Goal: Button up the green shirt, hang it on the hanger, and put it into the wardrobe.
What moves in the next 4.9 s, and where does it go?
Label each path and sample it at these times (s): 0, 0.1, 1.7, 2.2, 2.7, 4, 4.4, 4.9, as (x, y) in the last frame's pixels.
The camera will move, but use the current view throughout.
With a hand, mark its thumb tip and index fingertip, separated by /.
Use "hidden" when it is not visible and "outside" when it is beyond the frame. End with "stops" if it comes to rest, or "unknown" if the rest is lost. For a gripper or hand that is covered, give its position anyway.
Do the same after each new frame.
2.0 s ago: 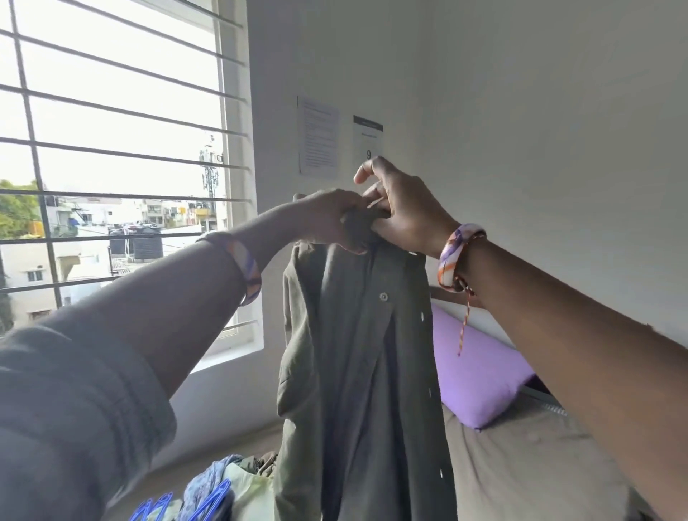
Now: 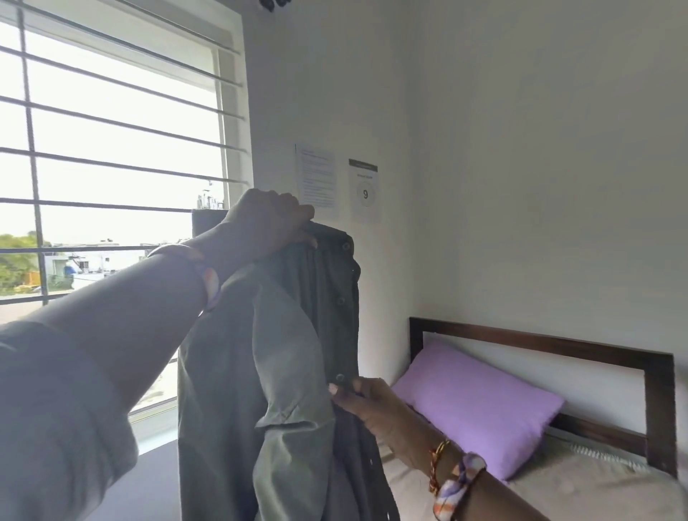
olive green button-up shirt: (282, 414) (282, 418) (273, 412) (338, 461) outside outside outside outside
left hand: (319, 230)/(299, 219) (309, 237)/(285, 219) unknown
right hand: (325, 387)/(322, 408) (343, 379)/(366, 414) outside (448, 477)/(458, 487) outside outside outside outside

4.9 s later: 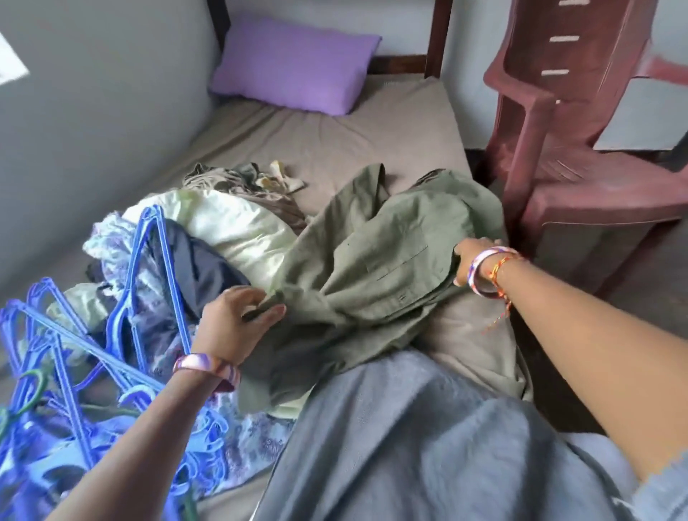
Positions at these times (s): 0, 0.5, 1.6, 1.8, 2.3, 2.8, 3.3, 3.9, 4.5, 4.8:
olive green button-up shirt: (365, 274) (375, 258) (366, 273) (372, 272) (373, 271) (376, 263) (375, 264) (369, 272) stops
left hand: (287, 304)/(269, 311) (278, 315)/(282, 310) (335, 316)/(301, 315) (312, 278)/(313, 282) (315, 248)/(333, 260) (321, 263)/(325, 262) (321, 272)/(336, 276) (322, 297)/(324, 297) (322, 295)/(319, 294) (337, 290)/(331, 295)
right hand: (457, 275)/(461, 261) (288, 296)/(301, 305) (322, 299)/(323, 303) (323, 299)/(324, 306) (324, 295)/(326, 304) (328, 283)/(329, 293) (331, 284)/(334, 299) (329, 294)/(330, 310) (359, 294)/(352, 291) (379, 274)/(382, 276)

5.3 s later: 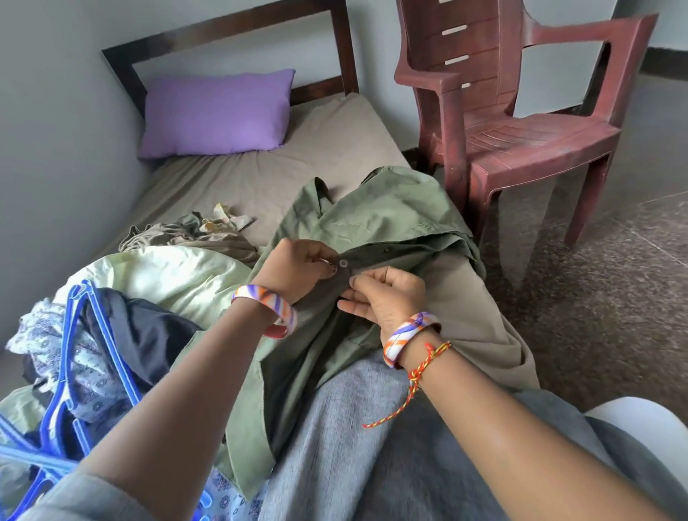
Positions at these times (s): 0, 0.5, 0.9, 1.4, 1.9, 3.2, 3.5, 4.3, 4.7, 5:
olive green button-up shirt: (335, 281) (329, 289) (334, 278) (331, 288) (329, 294) (325, 257) (326, 251) (367, 279) (363, 282) (366, 290)
left hand: (331, 268)/(341, 264) (348, 272)/(345, 266) (330, 252)/(336, 241) (337, 260)/(347, 251) (336, 275)/(346, 266) (347, 284)/(339, 285) (364, 280)/(355, 284) (379, 253)/(384, 250) (379, 247)/(379, 222) (380, 250)/(376, 222)
right hand: (347, 280)/(354, 281) (346, 274)/(347, 277) (335, 267)/(331, 273) (349, 267)/(348, 268) (350, 264)/(345, 273) (372, 287)/(373, 273) (382, 264)/(389, 262) (387, 260)/(398, 263) (385, 254)/(395, 257) (385, 254)/(396, 258)

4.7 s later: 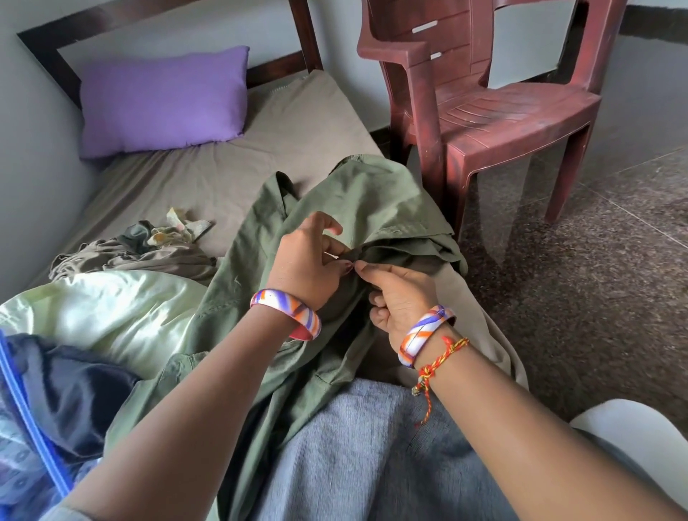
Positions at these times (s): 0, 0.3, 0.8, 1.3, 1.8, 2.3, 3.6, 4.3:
olive green button-up shirt: (328, 306) (331, 316) (331, 307) (318, 310) (283, 279) (342, 291) (335, 287) (333, 290)
left hand: (344, 262)/(341, 233) (345, 266)/(337, 234) (347, 264)/(332, 242) (354, 289)/(356, 268) (357, 268)/(352, 284) (402, 228)/(401, 232) (387, 229)/(397, 227) (379, 230)/(400, 238)
right hand: (352, 269)/(363, 274) (352, 269)/(364, 276) (353, 277)/(361, 280) (353, 280)/(364, 281) (392, 262)/(394, 255) (401, 247)/(407, 244) (396, 233)/(421, 230) (396, 239)/(420, 233)

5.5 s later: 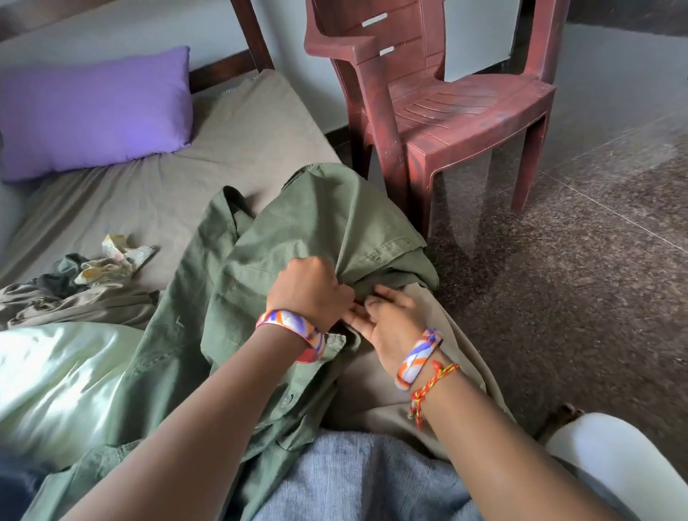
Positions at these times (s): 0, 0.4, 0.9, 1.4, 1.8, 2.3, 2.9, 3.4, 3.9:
olive green button-up shirt: (256, 306) (309, 317) (302, 287) (311, 295) (304, 297) (268, 281) (259, 278) (260, 280) (262, 282)
left hand: (336, 284)/(327, 289) (372, 220)/(374, 219) (330, 219)/(330, 224) (347, 237)/(346, 228) (365, 217)/(366, 214) (361, 229)/(369, 221) (358, 229)/(377, 226) (365, 247)/(365, 240) (356, 262)/(361, 259)
right hand: (362, 301)/(367, 280) (388, 256)/(400, 245) (331, 219)/(327, 197) (352, 233)/(355, 226) (361, 222)/(363, 217) (364, 238)/(370, 225) (371, 243)/(389, 230) (369, 242)/(381, 233) (360, 266)/(375, 256)

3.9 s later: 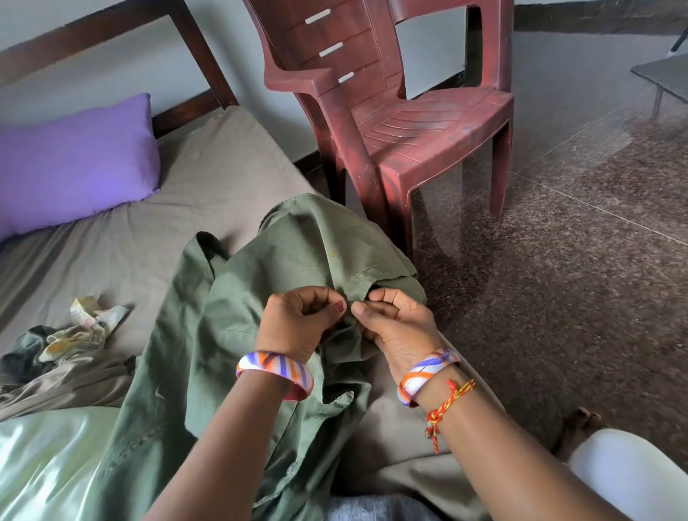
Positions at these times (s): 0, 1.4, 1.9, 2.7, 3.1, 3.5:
olive green button-up shirt: (242, 344) (255, 357) (257, 359) (245, 344) (241, 351) (244, 343)
left hand: (342, 305)/(347, 303) (343, 311)/(347, 300) (330, 302)/(338, 307) (335, 325)/(332, 338) (313, 310)/(313, 305) (322, 279)/(319, 288)
right hand: (347, 308)/(362, 296) (351, 308)/(367, 300) (349, 311)/(365, 305) (390, 283)/(412, 260) (336, 282)/(317, 256) (335, 304)/(332, 278)

